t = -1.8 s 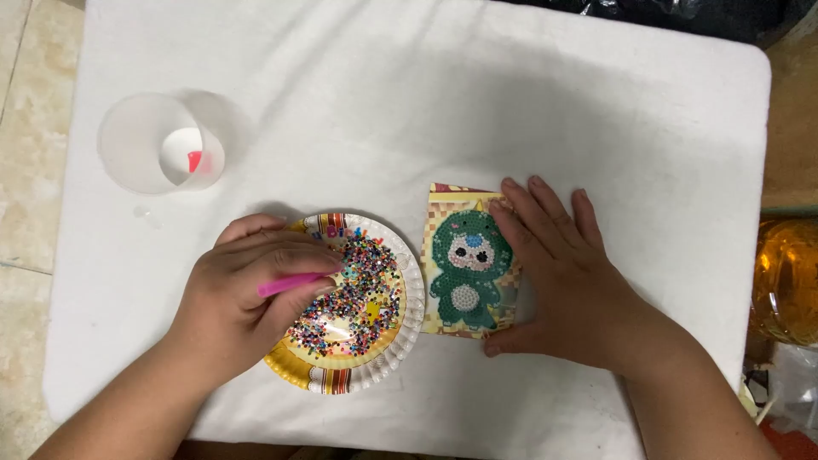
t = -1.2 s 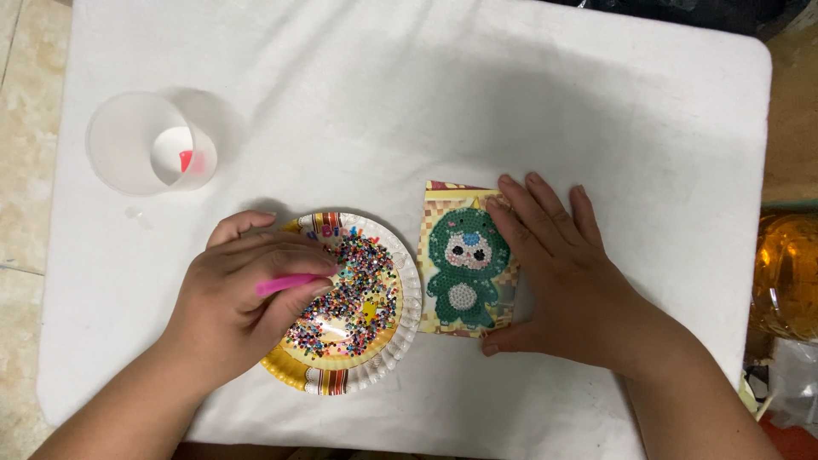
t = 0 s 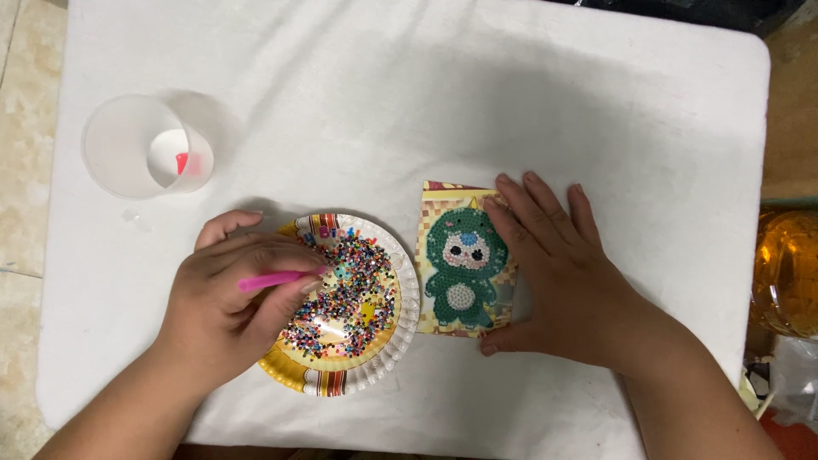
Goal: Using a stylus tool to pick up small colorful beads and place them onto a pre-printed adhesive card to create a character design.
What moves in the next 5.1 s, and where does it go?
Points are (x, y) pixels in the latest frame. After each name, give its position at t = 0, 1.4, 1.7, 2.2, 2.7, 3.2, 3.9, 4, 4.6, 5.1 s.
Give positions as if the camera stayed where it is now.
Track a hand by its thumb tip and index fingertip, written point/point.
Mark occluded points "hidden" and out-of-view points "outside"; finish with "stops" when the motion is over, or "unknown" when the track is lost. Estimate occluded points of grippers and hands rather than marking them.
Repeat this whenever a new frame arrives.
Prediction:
pink stylus pen: (279, 277) (286, 287) (283, 290) (284, 281) (432, 277) (455, 253) (457, 253) (456, 254) (183, 204) (161, 197)
left hand: (311, 279)/(317, 280) (316, 284)/(321, 281) (319, 285)/(323, 282) (313, 284)/(322, 284) (456, 284)/(456, 280) (479, 265)/(474, 260) (480, 264)/(473, 259) (478, 265)/(471, 260) (191, 175)/(212, 194) (184, 192)/(196, 181)

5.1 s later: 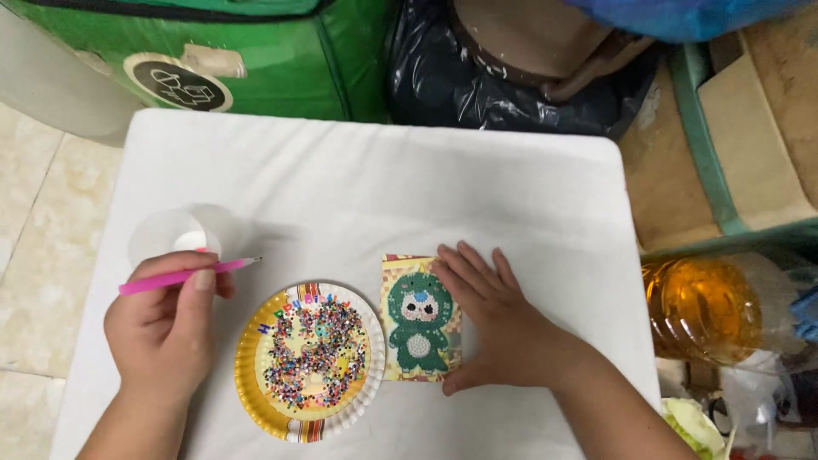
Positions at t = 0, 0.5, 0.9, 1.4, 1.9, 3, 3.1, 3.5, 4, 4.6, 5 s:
pink stylus pen: (188, 275) (232, 281) (237, 279) (280, 298) (284, 308) (295, 307) (297, 308) (291, 304) (298, 308) (286, 306) (386, 303)
left hand: (204, 270)/(212, 263) (240, 278)/(260, 279) (258, 289)/(264, 286) (297, 310)/(295, 321) (303, 310)/(301, 314) (316, 308)/(310, 312) (318, 311)/(312, 315) (309, 306)/(305, 312) (316, 311)/(312, 317) (310, 313)/(311, 308) (399, 311)/(406, 301)

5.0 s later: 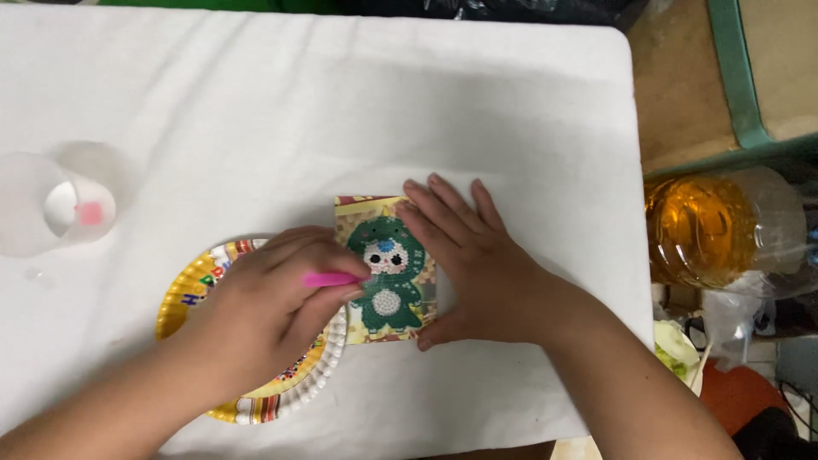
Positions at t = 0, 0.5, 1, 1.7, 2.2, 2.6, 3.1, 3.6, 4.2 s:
pink stylus pen: (332, 279) (363, 268) (364, 266) (365, 266) (360, 267) (39, 295) (123, 292) (184, 300) (226, 306)
left hand: (351, 288)/(360, 273) (377, 277)/(373, 265) (381, 274)/(376, 264) (380, 274)/(373, 264) (378, 274)/(373, 270) (81, 288)/(87, 271) (153, 294)/(177, 293) (204, 306)/(223, 295) (229, 326)/(225, 337)

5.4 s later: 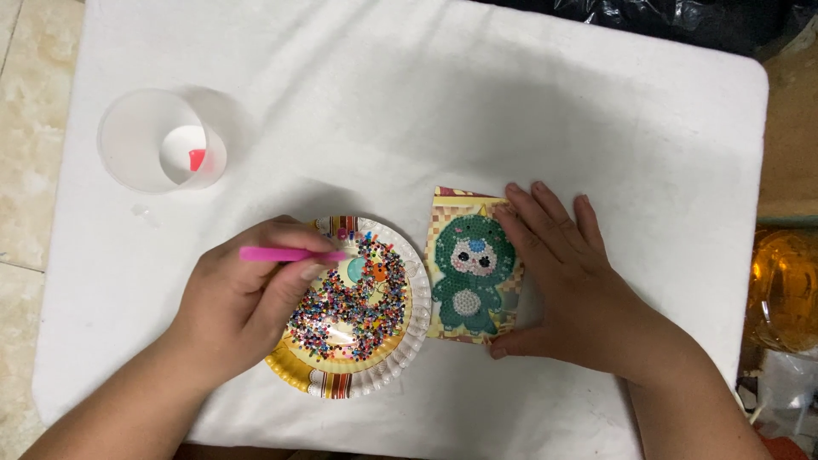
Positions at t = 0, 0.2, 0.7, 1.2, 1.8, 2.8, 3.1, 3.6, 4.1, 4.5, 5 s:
pink stylus pen: (295, 256) (303, 263) (295, 259) (289, 261) (235, 242) (233, 327) (238, 322) (239, 318) (227, 320) (435, 294) (482, 254)
left hand: (313, 263)/(333, 250) (320, 270)/(336, 260) (312, 274)/(330, 275) (301, 273)/(323, 298) (254, 249)/(264, 263) (256, 333)/(266, 322) (263, 325)/(263, 319) (267, 322)/(260, 315) (252, 321)/(266, 318) (463, 309)/(453, 304) (501, 270)/(492, 264)

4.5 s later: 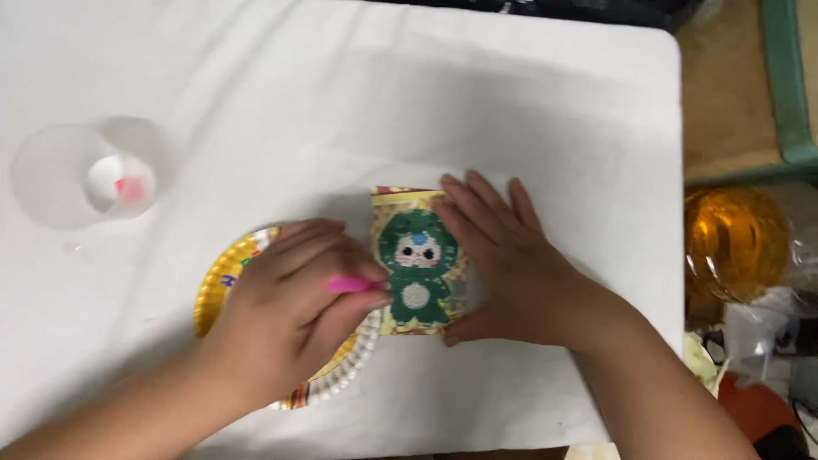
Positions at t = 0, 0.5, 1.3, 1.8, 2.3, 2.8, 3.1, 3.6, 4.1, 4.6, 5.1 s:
pink stylus pen: (354, 285) (409, 241) (411, 240) (412, 237) (396, 233) (69, 306) (63, 305) (95, 301) (102, 298) (99, 300) (158, 332)
left hand: (381, 296)/(374, 293) (430, 254)/(421, 250) (432, 250)/(426, 249) (432, 253)/(426, 247) (428, 252)/(418, 247) (63, 293)/(80, 290) (100, 293)/(106, 289) (110, 291)/(112, 290) (119, 291)/(120, 285) (126, 292)/(130, 284) (196, 334)/(196, 337)
right hand: (444, 343)/(435, 201) (441, 346)/(442, 197) (441, 345)/(440, 198) (441, 347)/(440, 197) (440, 349)/(440, 200) (442, 351)/(437, 200) (443, 347)/(430, 201) (445, 349)/(436, 221) (442, 341)/(437, 232) (441, 346)/(435, 229) (442, 353)/(427, 207)

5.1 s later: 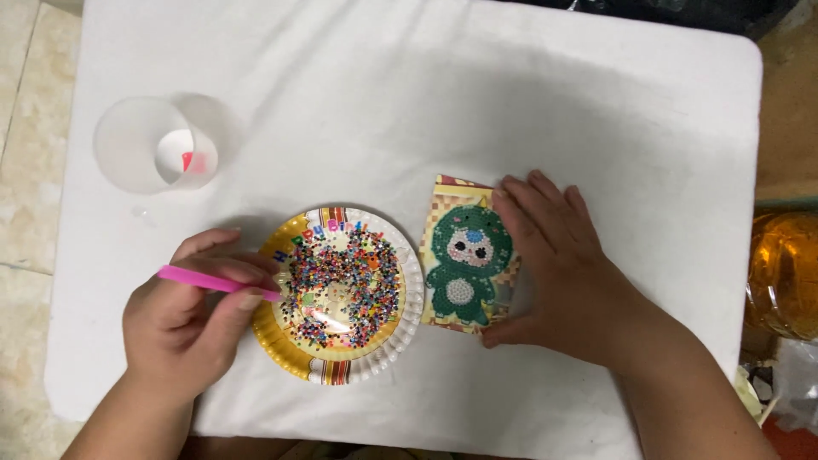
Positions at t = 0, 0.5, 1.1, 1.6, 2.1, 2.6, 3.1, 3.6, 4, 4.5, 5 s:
pink stylus pen: (221, 284) (226, 286) (302, 329) (372, 350) (272, 270) (253, 252) (265, 262) (202, 243) (306, 277) (234, 261) (257, 263)
paper plate of colorful beads: (336, 295) (336, 295) (362, 308) (362, 311) (319, 270) stops
left hand: (255, 291)/(254, 293) (257, 290)/(262, 291) (331, 333)/(340, 318) (386, 354)/(402, 357) (281, 270)/(316, 270) (265, 249)/(294, 270) (278, 257)/(307, 279) (221, 240)/(245, 269) (317, 282)/(299, 314) (249, 265)/(276, 284) (271, 266)/(306, 276)

